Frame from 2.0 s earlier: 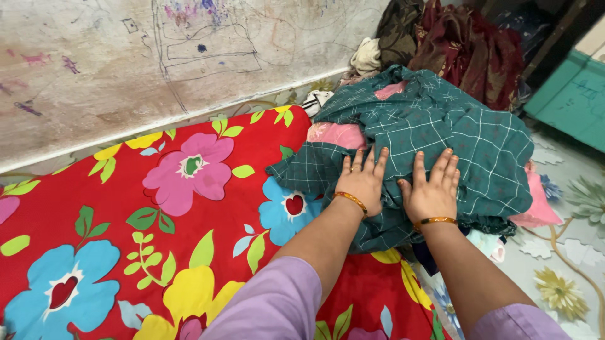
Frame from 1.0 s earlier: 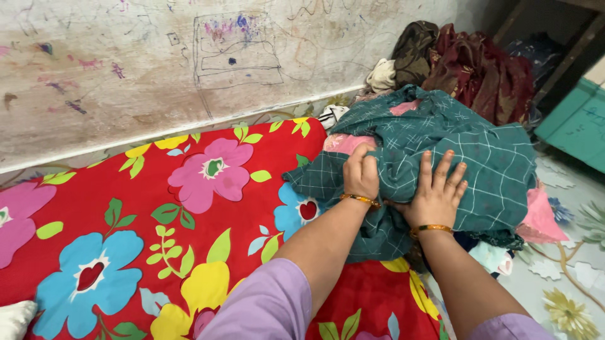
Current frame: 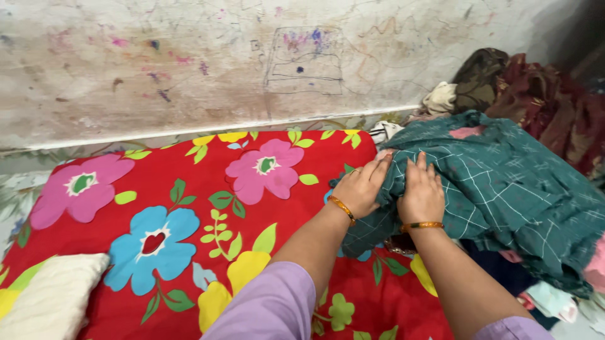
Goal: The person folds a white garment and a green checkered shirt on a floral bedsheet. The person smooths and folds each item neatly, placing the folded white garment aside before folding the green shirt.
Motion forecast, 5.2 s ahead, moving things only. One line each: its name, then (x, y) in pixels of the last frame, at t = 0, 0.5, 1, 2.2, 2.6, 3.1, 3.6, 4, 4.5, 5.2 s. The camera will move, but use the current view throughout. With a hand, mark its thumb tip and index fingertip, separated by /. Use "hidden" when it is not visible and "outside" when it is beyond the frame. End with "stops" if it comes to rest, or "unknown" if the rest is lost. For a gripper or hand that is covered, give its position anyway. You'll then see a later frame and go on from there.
green checkered shirt: (406, 189) (375, 215) (302, 216) (204, 240) (216, 253) (233, 249) (250, 246) (250, 245) (246, 255) (247, 260)
left hand: (376, 206)/(388, 156) (323, 196)/(329, 155) (276, 199)/(275, 159) (154, 237)/(146, 211) (149, 228)/(150, 217) (202, 229)/(203, 214) (231, 241)/(242, 227) (235, 258)/(237, 228) (179, 287)/(175, 286) (223, 278)/(242, 237)
right hand: (409, 192)/(411, 159) (355, 187)/(354, 157) (308, 188)/(303, 159) (190, 224)/(193, 187) (204, 228)/(206, 194) (238, 230)/(242, 200) (258, 237)/(262, 210) (263, 236)/(265, 216) (267, 241)/(269, 220) (256, 252)/(262, 238)

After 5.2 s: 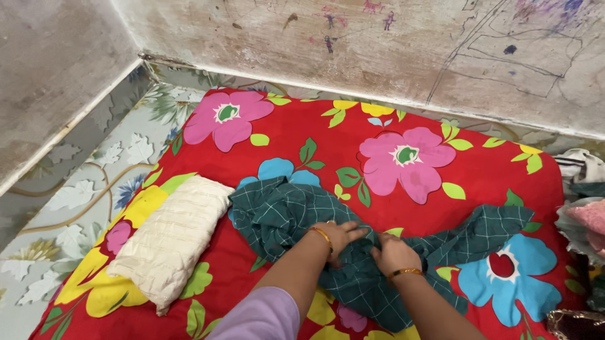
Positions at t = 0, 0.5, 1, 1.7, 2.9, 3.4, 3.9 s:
green checkered shirt: (361, 255) (360, 246) (356, 216) (348, 232) (346, 236) (341, 232) (346, 237)
left hand: (334, 265)/(365, 228) (322, 214)/(320, 214) (332, 200)/(329, 171) (334, 263)/(322, 252) (306, 256)/(316, 248) (364, 247)/(361, 217) (267, 244)/(263, 242)
right hand: (372, 250)/(381, 235) (389, 272)/(400, 255) (384, 247)/(403, 233) (380, 249)/(378, 226) (379, 262)/(381, 229) (383, 240)/(380, 215) (431, 231)/(443, 213)

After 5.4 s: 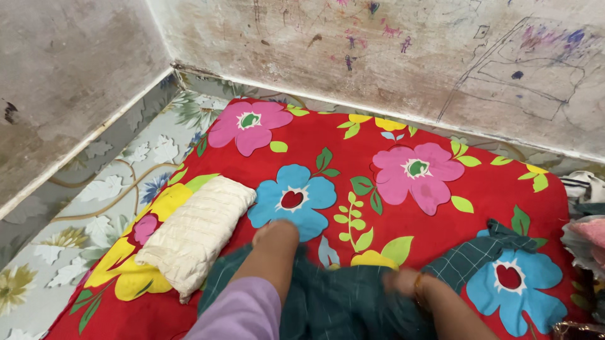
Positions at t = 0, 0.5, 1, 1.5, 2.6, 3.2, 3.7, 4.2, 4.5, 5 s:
green checkered shirt: (350, 297) (357, 222) (354, 224) (334, 269) (330, 295) (358, 221) (356, 220) (368, 235) stops
left hand: (281, 239)/(277, 244) (310, 233)/(324, 213) (305, 290)/(310, 265) (285, 232)/(278, 234) (265, 262)/(259, 261) (305, 224)/(307, 197) (302, 289)/(304, 259) (325, 308)/(329, 292) (326, 274)/(341, 259) (298, 248)/(298, 241)
right hand: (387, 282)/(389, 280) (384, 261)/(395, 245) (381, 283)/(393, 276) (394, 308)/(401, 299) (428, 313)/(431, 314) (402, 272)/(414, 265) (394, 306)/(406, 291) (435, 294)/(472, 291) (393, 278)/(417, 253) (372, 300)/(363, 282)

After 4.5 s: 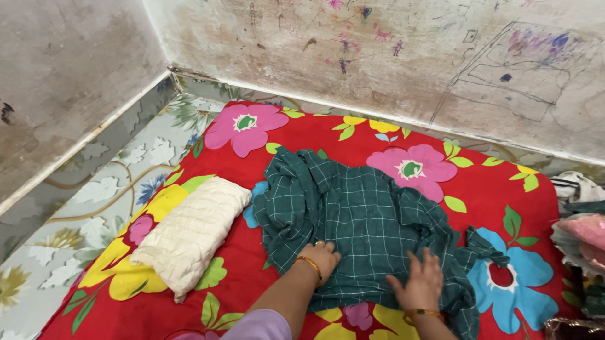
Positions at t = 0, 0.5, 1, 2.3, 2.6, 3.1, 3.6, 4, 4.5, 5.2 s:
green checkered shirt: (361, 231) (360, 234) (359, 228) (369, 214) (374, 213) (368, 200) (373, 200) (383, 213) (356, 230) (353, 241)
left hand: (321, 274)/(336, 259) (293, 249)/(293, 242) (304, 244)/(310, 235) (313, 214)/(324, 199) (333, 210)/(341, 201) (323, 177)/(328, 164) (293, 193)/(298, 187) (349, 212)/(350, 195) (293, 237)/(297, 225) (242, 248)/(235, 244)
right hand: (388, 277)/(411, 252) (367, 300)/(358, 281) (392, 276)/(387, 266) (414, 248)/(404, 235) (415, 240)/(404, 229) (396, 243)/(404, 216) (462, 217)/(460, 199) (424, 224)/(419, 215) (397, 255)/(390, 245) (422, 302)/(428, 291)

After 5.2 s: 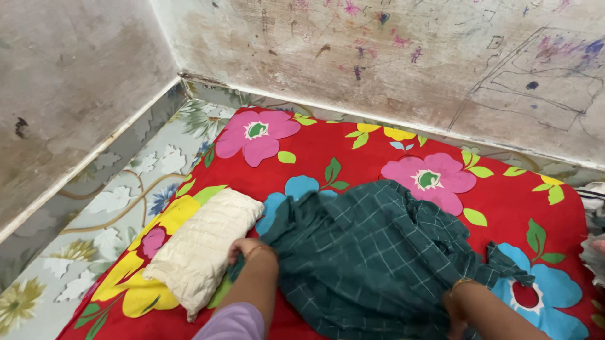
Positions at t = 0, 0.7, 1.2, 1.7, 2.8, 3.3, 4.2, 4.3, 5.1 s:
green checkered shirt: (373, 260) (378, 263) (368, 251) (363, 275) (383, 222) (399, 247) (396, 247) (396, 247) (402, 253)
left hand: (258, 264)/(251, 259) (320, 231)/(300, 212) (328, 248)/(325, 205) (305, 246)/(307, 223) (330, 266)/(340, 253) (292, 271)/(291, 267) (303, 234)/(307, 230) (298, 256)/(305, 251) (310, 248)/(306, 234)
right hand: (448, 329)/(454, 316) (454, 275)/(461, 274) (414, 249)/(412, 216) (428, 292)/(436, 284) (459, 298)/(445, 273) (517, 304)/(515, 301) (425, 325)/(425, 317) (441, 329)/(445, 319) (442, 312)/(453, 300)

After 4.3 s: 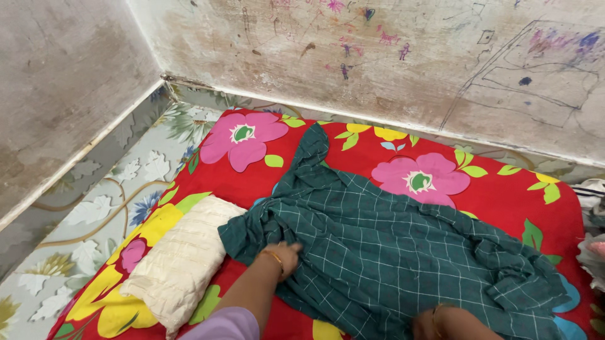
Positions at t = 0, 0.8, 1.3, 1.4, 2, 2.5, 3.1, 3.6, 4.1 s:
green checkered shirt: (388, 253) (394, 260) (396, 254) (394, 255) (390, 247) (393, 251) (397, 255) (398, 255) (400, 250)
left hand: (285, 266)/(293, 260) (297, 257)/(293, 243) (292, 298)/(290, 290) (302, 296)/(301, 288) (297, 242)/(301, 235) (302, 250)/(304, 237) (275, 259)/(269, 256) (303, 301)/(324, 290) (322, 266)/(319, 259)
right hand: (436, 337)/(440, 326) (436, 320)/(447, 307) (421, 307)/(425, 299) (419, 305)/(422, 298) (405, 274)/(401, 266) (371, 329)/(353, 308) outside/(354, 312) (371, 334)/(359, 304) (353, 315)/(354, 285)

